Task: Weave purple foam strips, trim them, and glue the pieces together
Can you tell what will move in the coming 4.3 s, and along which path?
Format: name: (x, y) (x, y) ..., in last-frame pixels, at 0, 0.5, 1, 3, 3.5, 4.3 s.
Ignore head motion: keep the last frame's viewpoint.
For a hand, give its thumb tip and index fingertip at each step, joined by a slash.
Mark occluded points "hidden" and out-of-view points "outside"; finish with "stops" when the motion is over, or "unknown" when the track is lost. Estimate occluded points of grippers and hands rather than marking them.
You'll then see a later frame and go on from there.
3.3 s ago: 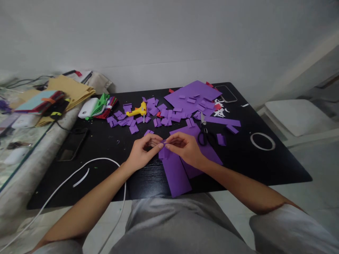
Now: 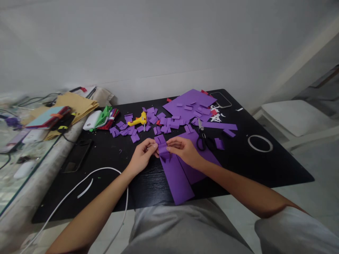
narrow purple foam strip: (163, 147) (164, 148) (165, 157) hidden hidden (172, 123)
black-handled scissors: (203, 135) (203, 135) (203, 135) (202, 124) (183, 116) (140, 143)
left hand: (159, 144)/(157, 147) (164, 151)/(159, 152) (164, 157)/(164, 152) (221, 142)/(222, 143) (177, 135)/(178, 138) (143, 159)/(140, 150)
right hand: (166, 150)/(167, 144) (167, 148)/(169, 145) (164, 155)/(162, 156) unknown

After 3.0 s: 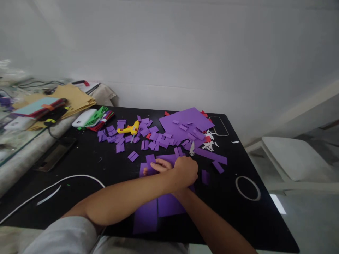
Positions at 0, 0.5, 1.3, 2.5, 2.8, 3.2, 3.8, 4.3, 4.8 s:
narrow purple foam strip: hidden hidden (157, 148) (150, 153) stops
black-handled scissors: (191, 152) (167, 149) (122, 157) (134, 164) stops
left hand: (207, 175)/(208, 176) (158, 164)/(158, 167) (119, 176)/(121, 163) (126, 170)/(124, 168) (126, 171)/(124, 168) (128, 173)/(123, 171) stops

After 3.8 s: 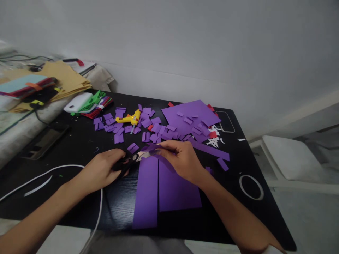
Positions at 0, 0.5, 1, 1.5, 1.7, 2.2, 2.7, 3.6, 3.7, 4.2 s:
black-handled scissors: (134, 158) (134, 158) (134, 158) (134, 158) (134, 158) (134, 158) (133, 149) (130, 148) (130, 149) (134, 157)
right hand: (155, 149)/(150, 148) (153, 150)/(151, 151) (153, 150)/(152, 153) (156, 150)/(150, 150) (156, 151)/(151, 152) (156, 151)/(150, 150) (156, 150)/(154, 147) (156, 151)/(159, 142) stops

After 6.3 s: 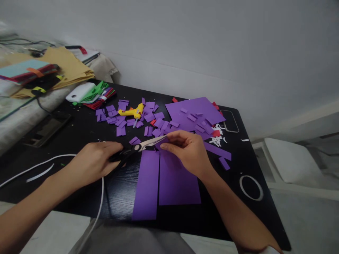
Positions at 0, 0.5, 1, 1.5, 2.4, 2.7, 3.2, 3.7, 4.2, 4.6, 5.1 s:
narrow purple foam strip: (165, 149) (167, 144) (161, 151) (157, 154) (158, 147) (157, 145) (154, 140) (153, 142) (152, 145) (152, 136) (155, 139)
black-handled scissors: (136, 148) (144, 162) (150, 168) stops
left hand: (122, 157)/(117, 159) (130, 165)/(132, 164) (148, 148)/(147, 152) (153, 143)/(149, 150) (153, 142)/(148, 135) (153, 149)/(156, 143) (154, 145)/(150, 148) (153, 145)/(153, 143) (149, 146)/(149, 146) (150, 139)/(149, 145) (153, 141)/(151, 143)
right hand: (159, 147)/(162, 139) (167, 137)/(168, 133) (160, 140)/(163, 136) (156, 142)/(161, 137) (157, 144)/(164, 137) (158, 144)/(162, 142) (155, 146)/(156, 144) (154, 147)/(155, 143) (157, 147)/(154, 143) (159, 146)/(155, 135) (161, 144)/(154, 141)

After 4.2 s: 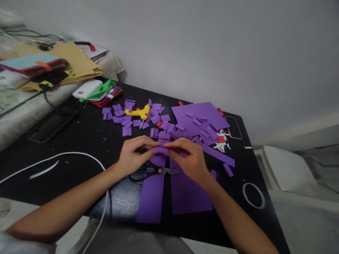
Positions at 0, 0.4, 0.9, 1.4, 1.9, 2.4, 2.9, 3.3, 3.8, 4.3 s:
narrow purple foam strip: (162, 148) (161, 139) (164, 142) (160, 139) (162, 140) (163, 141) (164, 145) stops
left hand: (158, 148)/(158, 148) (160, 142)/(157, 147) (163, 144)/(159, 146) (161, 142)/(157, 144) (161, 143)/(157, 144) (162, 145)/(158, 142) (157, 147)/(159, 145) (157, 148)/(160, 147) (160, 148)/(158, 145) (160, 147)/(156, 140)
right hand: (166, 150)/(164, 146) (168, 149)/(165, 137) (170, 147)/(163, 144) (170, 146)/(166, 140) (173, 145)/(168, 142) (165, 147)/(167, 144) (168, 147)/(166, 144) (163, 149)/(166, 146) (164, 149)/(165, 144) (162, 151)/(165, 139)

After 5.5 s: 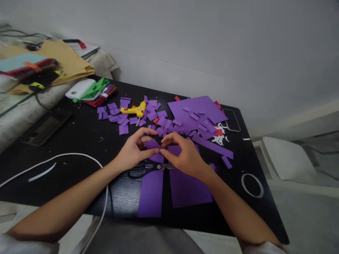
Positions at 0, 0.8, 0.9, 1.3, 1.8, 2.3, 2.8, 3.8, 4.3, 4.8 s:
left hand: (160, 149)/(157, 135) (158, 146)/(158, 142) (158, 145)/(156, 142) (157, 146)/(152, 142) (156, 146)/(153, 145) (159, 148)/(159, 144) (160, 147)/(158, 145) (160, 144)/(155, 148) (160, 148)/(154, 149) (159, 147)/(156, 147)
right hand: (162, 150)/(161, 146) (160, 146)/(161, 142) (160, 146)/(161, 142) (160, 145)/(164, 145) (164, 141)/(170, 142) (163, 142)/(165, 141) (159, 145)/(166, 142) (162, 145)/(167, 138) (161, 147)/(163, 145) (161, 147)/(160, 150)

